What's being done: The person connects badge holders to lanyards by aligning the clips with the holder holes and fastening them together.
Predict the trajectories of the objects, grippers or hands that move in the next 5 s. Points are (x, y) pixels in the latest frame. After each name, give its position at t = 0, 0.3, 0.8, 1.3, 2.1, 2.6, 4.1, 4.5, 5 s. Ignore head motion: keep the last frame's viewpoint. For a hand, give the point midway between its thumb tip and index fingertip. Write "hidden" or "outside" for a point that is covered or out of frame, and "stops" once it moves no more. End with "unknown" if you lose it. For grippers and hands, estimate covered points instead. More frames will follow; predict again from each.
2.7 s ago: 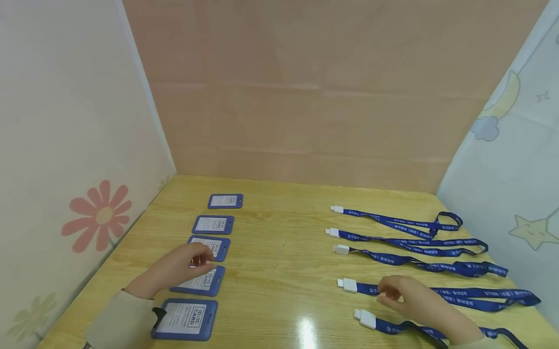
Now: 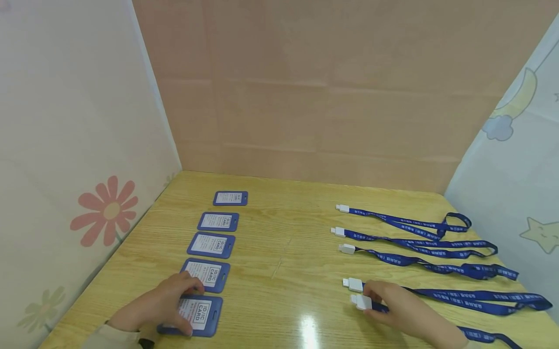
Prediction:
blue ID badge holder: (190, 316) (190, 316) (193, 312) (196, 310) (201, 308) (202, 307) (204, 307) (207, 306) (209, 302)
blue lanyard with white clip: (463, 334) (460, 332) (446, 325) (436, 321) (422, 322) (415, 323) (394, 321) (391, 320) (387, 317)
left hand: (199, 320) (199, 322) (201, 318) (205, 317) (210, 314) (211, 314) (214, 315) (216, 314) (218, 310)
right hand: (368, 315) (361, 311) (351, 306) (344, 305) (328, 305) (320, 308) (300, 311) (296, 310) (294, 308)

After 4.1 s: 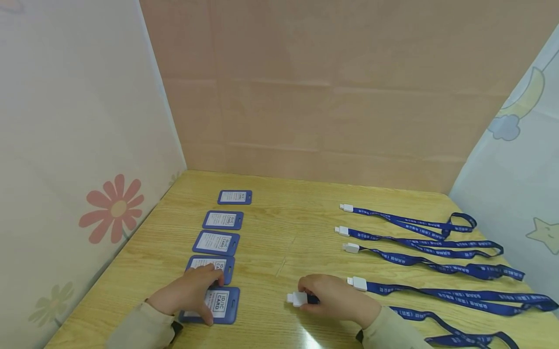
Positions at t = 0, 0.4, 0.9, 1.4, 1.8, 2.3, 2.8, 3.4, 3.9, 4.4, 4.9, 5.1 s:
blue ID badge holder: (210, 304) (212, 303) (215, 299) (216, 298) (216, 299) stops
blue lanyard with white clip: (404, 313) (400, 312) (398, 312) (393, 309) (387, 309) (382, 308) (376, 308) (370, 306) (365, 306) stops
left hand: (219, 312) (221, 311) (223, 307) (224, 306) (225, 306) (226, 306) (226, 306) (227, 306) (228, 306) stops
right hand: (305, 308) (301, 308) (298, 305) (293, 302) (288, 305) (281, 308) (273, 306) (267, 307) (261, 307) stops

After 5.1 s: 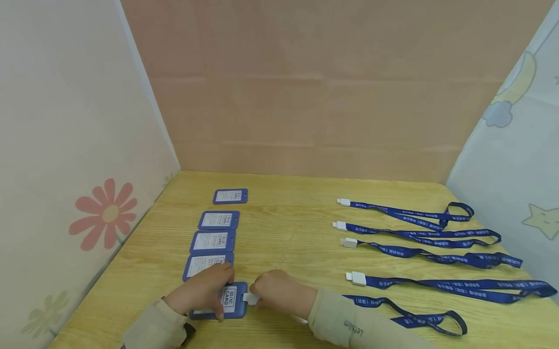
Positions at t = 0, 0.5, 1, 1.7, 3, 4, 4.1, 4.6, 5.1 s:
blue lanyard with white clip: (362, 302) (360, 301) (329, 309) (346, 306) stops
blue lanyard with white clip: (452, 286) (452, 286) (452, 286) (452, 286) (459, 286) (456, 285) (455, 285) (447, 283) (440, 280)
left hand: (229, 309) (230, 310) (230, 309) (233, 254) (217, 269) stops
right hand: (260, 310) (258, 311) (278, 291) (356, 264) (369, 277) (360, 261) (358, 259) (346, 253) (339, 252)

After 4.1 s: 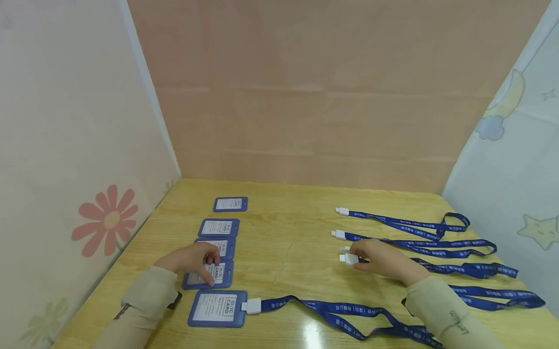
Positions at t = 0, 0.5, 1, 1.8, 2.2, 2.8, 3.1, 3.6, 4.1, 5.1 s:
blue lanyard with white clip: (453, 292) (445, 290) (438, 287) (431, 287) (426, 286) (419, 284) (415, 283) (414, 284) (410, 283) (396, 282)
right hand: (357, 266) (345, 260) (339, 259) (330, 260) (326, 261) (318, 261) (316, 261) (315, 262) (311, 262) (298, 265)

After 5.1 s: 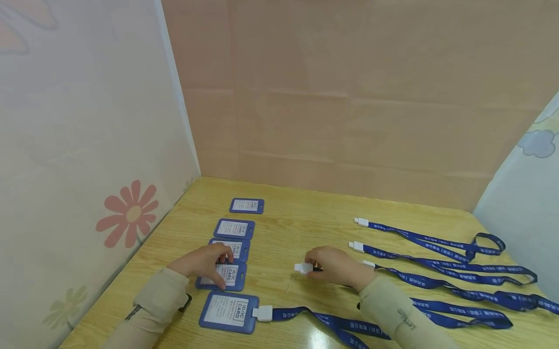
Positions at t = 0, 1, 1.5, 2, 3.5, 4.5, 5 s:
blue ID badge holder: (222, 275) (222, 275) (222, 275) (223, 274) (234, 274) stops
blue lanyard with white clip: (419, 306) (409, 304) (406, 303) (405, 304) (398, 303) (389, 302) (383, 300)
left hand: (230, 281) (230, 280) (233, 280) (237, 278) (247, 279) (237, 281) (237, 281)
right hand: (312, 275) (302, 278) (299, 280) (299, 280) (294, 285) (285, 287) (279, 286)

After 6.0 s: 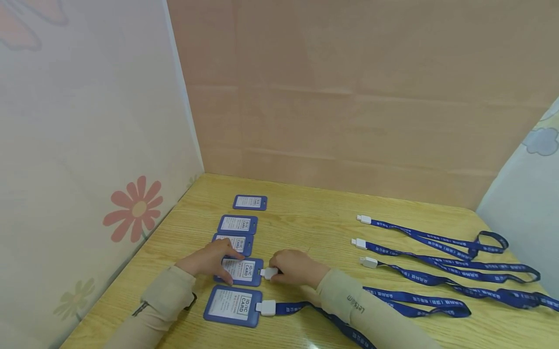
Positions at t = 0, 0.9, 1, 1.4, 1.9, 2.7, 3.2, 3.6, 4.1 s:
blue lanyard with white clip: (378, 296) (377, 294) (377, 294) (376, 293) (375, 293) (374, 292) (374, 291) (374, 293) (366, 292)
right hand: (276, 282) (274, 283) (274, 283) (273, 282) (272, 282) (272, 280) (272, 281) (272, 285) (342, 257)

